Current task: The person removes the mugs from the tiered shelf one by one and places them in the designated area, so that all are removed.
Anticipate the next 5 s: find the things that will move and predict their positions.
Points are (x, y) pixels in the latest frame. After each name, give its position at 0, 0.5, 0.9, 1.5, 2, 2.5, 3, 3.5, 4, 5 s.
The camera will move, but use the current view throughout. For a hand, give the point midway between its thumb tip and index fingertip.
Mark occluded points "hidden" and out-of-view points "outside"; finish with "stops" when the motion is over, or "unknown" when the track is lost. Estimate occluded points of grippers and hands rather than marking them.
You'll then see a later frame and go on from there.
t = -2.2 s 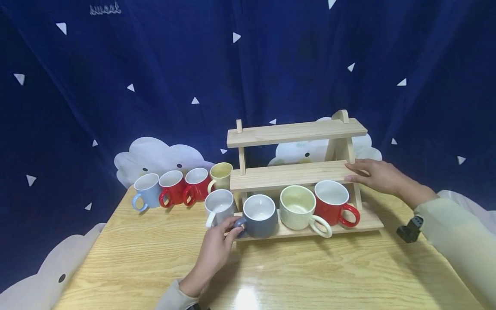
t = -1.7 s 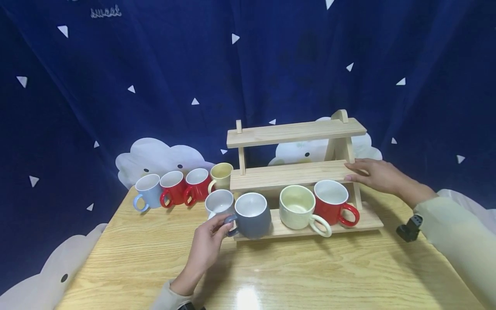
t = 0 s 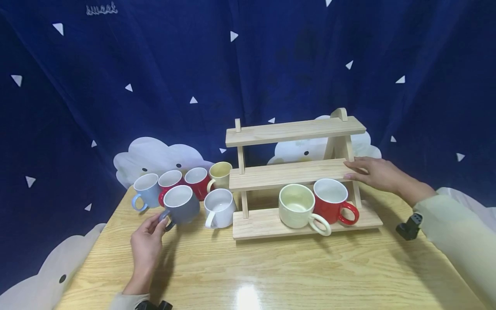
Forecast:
dark grey mug: (181, 204) (187, 209) stops
left hand: (168, 216) (177, 221) (181, 222) (181, 224) (177, 218) (195, 215) (221, 218) (252, 223) (285, 230) (332, 227)

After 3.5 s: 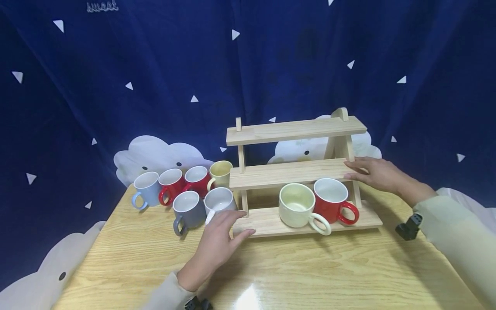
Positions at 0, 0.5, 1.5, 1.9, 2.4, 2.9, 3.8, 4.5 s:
cream mug with ring handle: (297, 206) (297, 206) (297, 206) (297, 205) (295, 206) (293, 209) (288, 211) (272, 215)
left hand: (252, 222) (285, 229) (332, 226) (329, 226) (319, 232) (300, 234) (272, 226) (250, 224)

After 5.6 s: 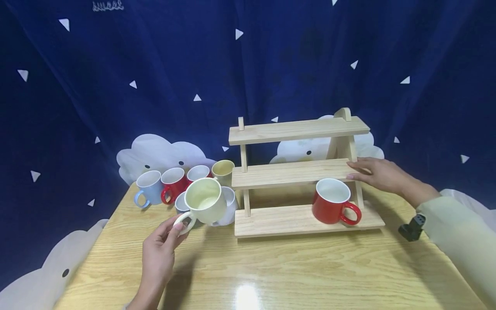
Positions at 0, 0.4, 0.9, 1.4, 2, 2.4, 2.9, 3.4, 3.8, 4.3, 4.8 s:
cream mug with ring handle: (206, 201) (175, 197) (146, 201) (154, 209) (159, 213) stops
left hand: (184, 219) (155, 218) (131, 223) (139, 228) (144, 230) (144, 229) (154, 217) (200, 211) (234, 212) (269, 219) (308, 226)

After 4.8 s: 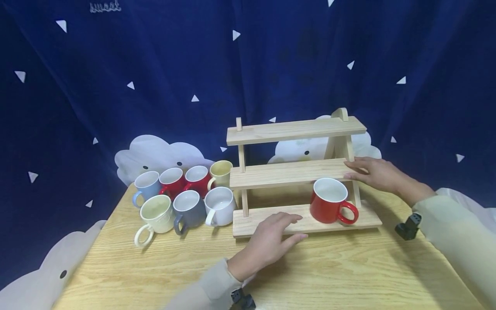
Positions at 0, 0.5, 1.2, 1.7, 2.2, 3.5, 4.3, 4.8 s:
large red mug: (329, 201) (329, 201) (329, 200) (329, 200) (329, 199) (316, 202) (310, 203) (303, 207)
left hand: (306, 226) (336, 225) (358, 216) (356, 213) (357, 214) (319, 219) (299, 212) (290, 213)

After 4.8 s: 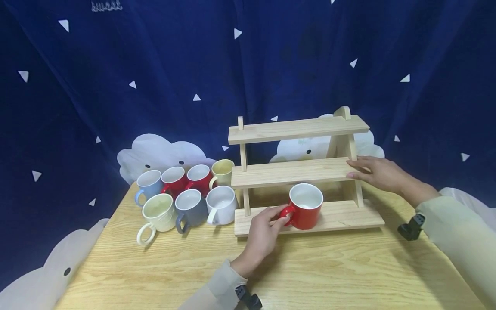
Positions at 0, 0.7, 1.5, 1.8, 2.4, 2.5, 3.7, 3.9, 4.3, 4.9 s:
large red mug: (305, 207) (269, 203) (212, 200) (184, 197) (133, 197) (123, 198) (130, 216) stops
left hand: (291, 212) (253, 210) (193, 211) (165, 210) (114, 211) (106, 211) (112, 228) (115, 229) (119, 229) unknown

